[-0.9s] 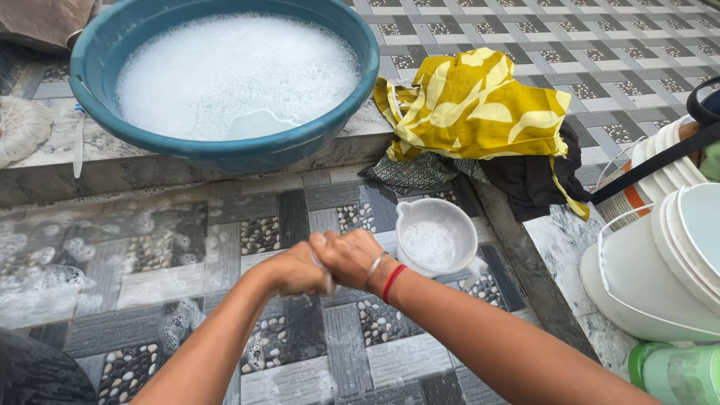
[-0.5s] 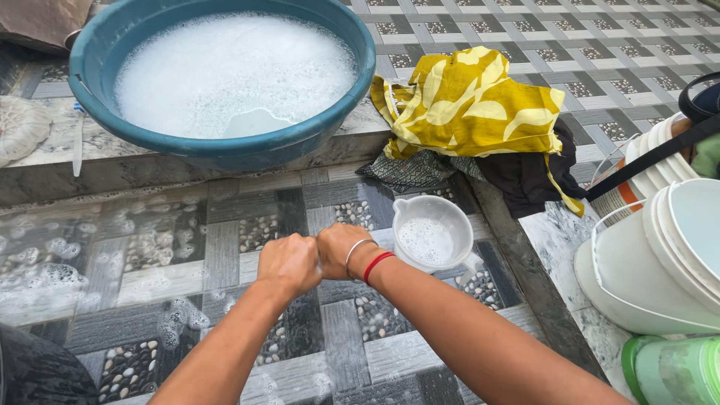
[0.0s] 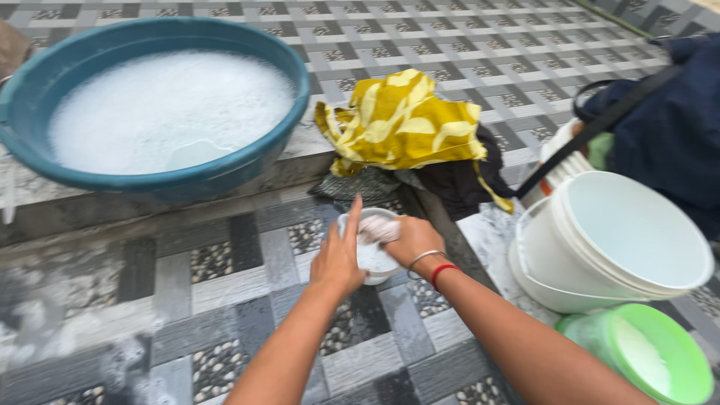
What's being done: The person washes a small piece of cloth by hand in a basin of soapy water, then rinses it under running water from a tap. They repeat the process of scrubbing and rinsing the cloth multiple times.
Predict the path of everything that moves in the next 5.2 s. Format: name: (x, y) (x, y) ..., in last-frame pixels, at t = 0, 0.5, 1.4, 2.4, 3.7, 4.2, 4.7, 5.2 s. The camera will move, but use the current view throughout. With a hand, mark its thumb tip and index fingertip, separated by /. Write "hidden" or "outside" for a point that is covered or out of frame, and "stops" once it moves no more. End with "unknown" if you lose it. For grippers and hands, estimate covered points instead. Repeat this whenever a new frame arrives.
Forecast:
translucent plastic measuring jug: (375, 251) (379, 260) (101, 306) outside outside outside (292, 289) (395, 230)
small pale pink cloth: (379, 228) (440, 237) (274, 237) outside outside (85, 186) (326, 233) (385, 249)
left hand: (363, 278)/(355, 207) (358, 253)/(353, 274) (140, 276)/(90, 281) outside outside outside (295, 305)/(275, 290) (377, 273)/(372, 259)
right hand: (382, 241)/(389, 231) (417, 252)/(423, 257) (261, 275)/(272, 270) outside outside/(13, 320) (45, 172)/(126, 167) (336, 251)/(335, 225) (386, 263)/(384, 242)

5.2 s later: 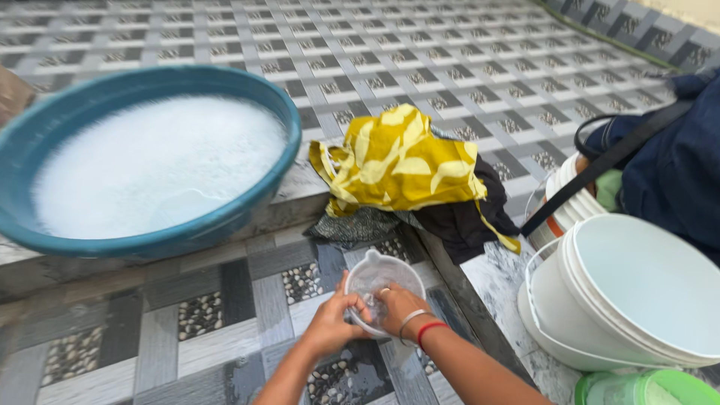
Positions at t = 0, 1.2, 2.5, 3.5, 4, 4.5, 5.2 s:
translucent plastic measuring jug: (382, 292) (396, 306) stops
small pale pink cloth: (377, 305) (379, 288) (391, 302) (378, 291) (387, 284) (398, 271) (387, 311)
left hand: (369, 334)/(363, 318) (385, 307)/(383, 298) (399, 280)/(392, 283) (384, 310)/(382, 309) (381, 251)/(389, 255) (378, 261)/(396, 261) (402, 318)/(395, 310)
right hand: (379, 320)/(376, 296) (396, 284)/(381, 288) (399, 278)/(376, 295) (389, 276)/(369, 288) (397, 242)/(373, 265) (400, 245)/(401, 242) (395, 290)/(376, 257)

